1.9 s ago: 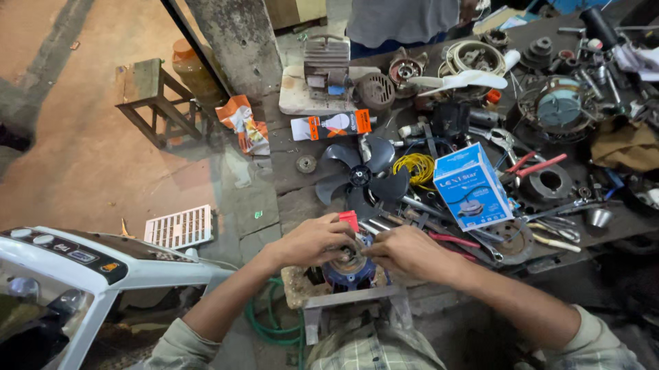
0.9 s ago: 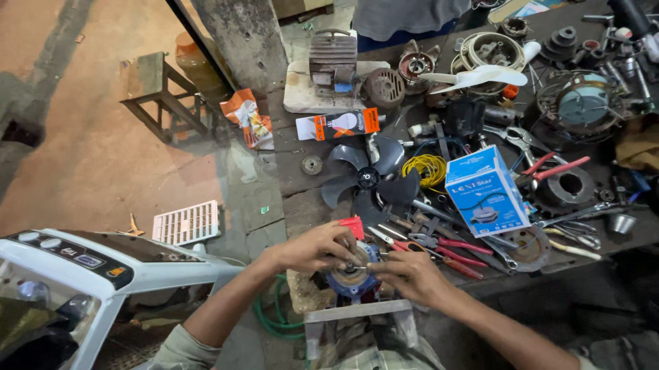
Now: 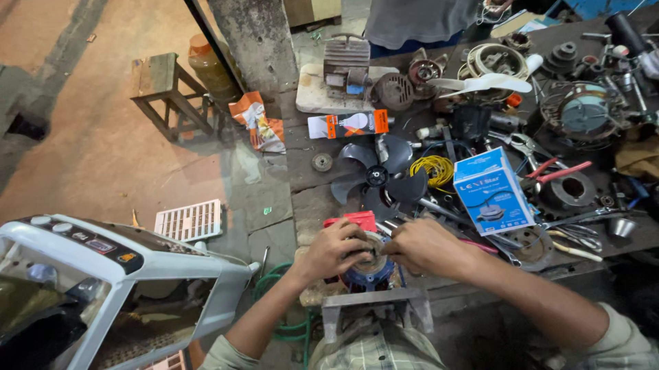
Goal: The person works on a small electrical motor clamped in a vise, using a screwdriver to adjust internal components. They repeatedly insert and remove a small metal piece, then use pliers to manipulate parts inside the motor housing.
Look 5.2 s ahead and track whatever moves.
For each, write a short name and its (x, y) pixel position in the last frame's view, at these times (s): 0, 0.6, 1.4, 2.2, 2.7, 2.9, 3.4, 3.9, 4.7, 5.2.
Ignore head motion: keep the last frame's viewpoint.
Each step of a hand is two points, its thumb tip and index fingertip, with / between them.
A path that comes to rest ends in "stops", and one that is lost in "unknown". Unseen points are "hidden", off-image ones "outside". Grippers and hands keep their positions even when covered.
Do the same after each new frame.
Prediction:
small yellow-handled screwdriver: (381, 253) (383, 258) (377, 253) (377, 254) (378, 255) (381, 252) (383, 254) (380, 259) (401, 256) (405, 259)
left hand: (370, 259)/(368, 247) (371, 263)/(367, 251) (358, 260)/(370, 249) (369, 264)/(361, 250) (366, 267)/(365, 248) (371, 267)/(363, 248) (377, 265)/(366, 245) (373, 273)/(367, 244) (361, 262)/(370, 249) (365, 262)/(365, 251)
right hand: (394, 259)/(386, 253) (396, 271)/(386, 257) (385, 266)/(375, 251) (391, 264)/(378, 253) (386, 264)/(375, 253) (396, 263)/(384, 252) (395, 260)/(384, 251) (391, 271)/(377, 259) (397, 266)/(385, 250) (405, 268)/(393, 253)

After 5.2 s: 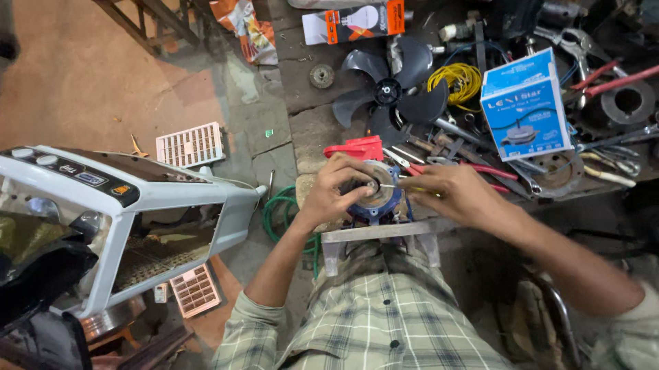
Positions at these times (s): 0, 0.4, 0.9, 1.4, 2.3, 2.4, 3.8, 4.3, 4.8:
small yellow-handled screwdriver: (414, 189) (407, 188) (400, 187) (438, 176) (435, 203) (438, 205) (450, 287) (512, 236) (558, 193)
long blue-handled screwdriver: outside outside outside outside outside outside outside outside (622, 155)
left hand: (370, 193)/(370, 181) (366, 202)/(371, 179) (364, 204)/(373, 178) (361, 197)/(367, 182) (360, 192)/(359, 178) (359, 192)/(358, 179) (463, 283)/(467, 273) (522, 236)/(522, 222) (575, 196)/(569, 178)
right hand: (413, 199)/(400, 182) (398, 188)/(391, 183) (390, 192)/(382, 180) (422, 177)/(417, 164) (428, 202)/(425, 190) (428, 204)/(426, 192) (628, 184)/(634, 184) outside (611, 170)/(598, 163)

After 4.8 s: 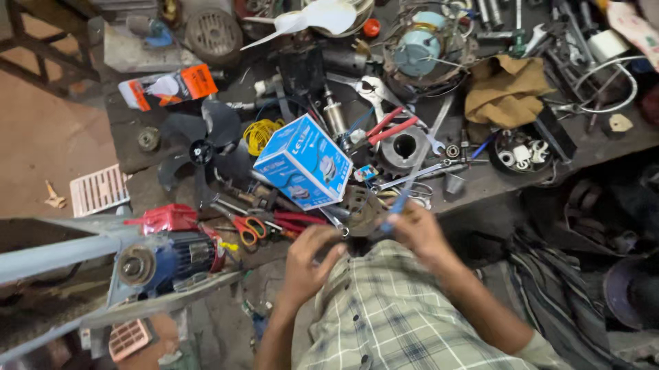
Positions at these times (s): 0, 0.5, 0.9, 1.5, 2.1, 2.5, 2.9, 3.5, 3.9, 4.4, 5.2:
small yellow-handled screwdriver: (327, 247) (309, 253) (284, 204) (178, 247) (170, 251) (178, 250) (195, 247) (203, 247) (206, 250) (174, 254) (197, 253)
long blue-handled screwdriver: (402, 197) (241, 215) (80, 336) (70, 277) (52, 242) (54, 241) (62, 248) (105, 255) (116, 261) (94, 261) (109, 264)
left hand: (342, 248)/(338, 231) (253, 246)/(247, 226) (82, 354)/(80, 322) (52, 296)/(83, 270) (61, 254)/(79, 249) (57, 256)/(55, 260) (57, 264)/(93, 251) (98, 268)/(110, 257) (110, 273)/(119, 259) (86, 275)/(102, 261) (101, 281)/(111, 268)
right hand: (388, 214)/(385, 205) (304, 264)/(294, 241) (286, 214)/(270, 197) (196, 258)/(181, 246) (193, 256)/(173, 248) (204, 255)/(183, 246) (215, 252)/(190, 246) (207, 258)/(190, 244) (203, 258)/(188, 245) (199, 260)/(172, 253) (215, 261)/(190, 251)

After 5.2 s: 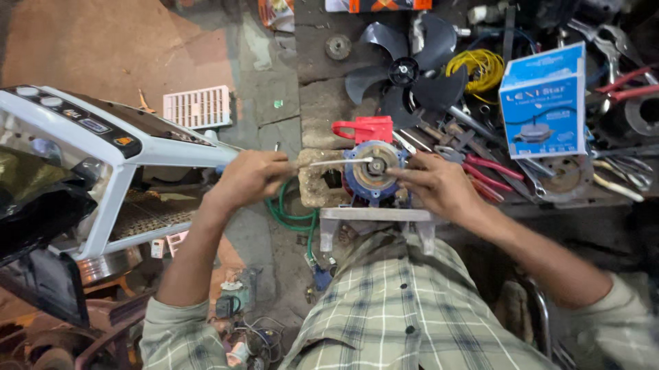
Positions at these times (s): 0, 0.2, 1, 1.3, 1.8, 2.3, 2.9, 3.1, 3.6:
small yellow-handled screwdriver: (393, 174) (397, 175) (398, 163) (445, 128) (437, 160) (382, 153) hidden hidden hidden
long blue-handled screwdriver: (295, 165) (301, 175) (307, 181) (307, 166) (287, 167) (292, 130) (322, 128) (328, 107) (315, 105)
left hand: (284, 180)/(298, 170) (291, 188)/(304, 172) (306, 189)/(309, 178) (311, 172)/(308, 166) (282, 179)/(300, 159) (303, 157)/(297, 150) (337, 165)/(334, 165) (340, 150)/(336, 149) (330, 148)/(320, 151)
right hand: (410, 187)/(389, 169) (408, 188)/(391, 170) (398, 175)/(394, 155) (433, 128)/(435, 109) (428, 168)/(428, 151) (404, 168)/(399, 159) (375, 176)/(368, 170) (393, 175)/(385, 169) (400, 179)/(395, 169)

